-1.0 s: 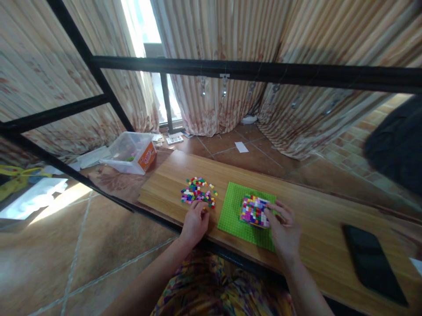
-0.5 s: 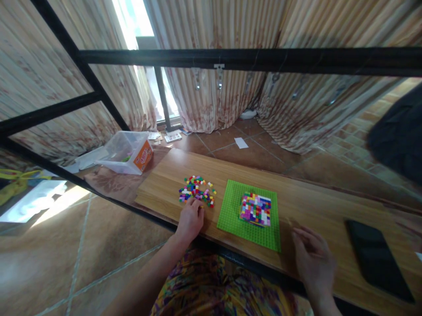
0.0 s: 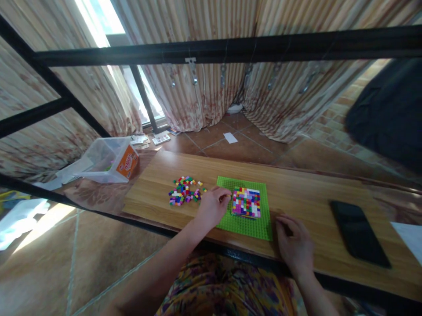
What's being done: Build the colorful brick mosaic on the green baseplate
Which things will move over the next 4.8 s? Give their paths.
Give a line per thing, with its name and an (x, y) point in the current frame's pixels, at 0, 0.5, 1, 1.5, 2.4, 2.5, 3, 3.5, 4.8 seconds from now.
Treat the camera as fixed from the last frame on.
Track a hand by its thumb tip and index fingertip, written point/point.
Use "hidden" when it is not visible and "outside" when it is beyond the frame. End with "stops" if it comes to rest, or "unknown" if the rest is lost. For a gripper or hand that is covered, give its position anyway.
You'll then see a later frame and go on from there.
small toy brick: (231, 194) (238, 193) (235, 193) (239, 189) hidden hidden hidden hidden hidden
left hand: (227, 197)/(232, 200) (237, 196)/(238, 197) (232, 195)/(236, 191) (238, 192)/(236, 188) (203, 202)/(206, 200) (199, 205)/(202, 203) (197, 206)/(200, 205) (229, 198)/(232, 197) (235, 193)/(237, 195)

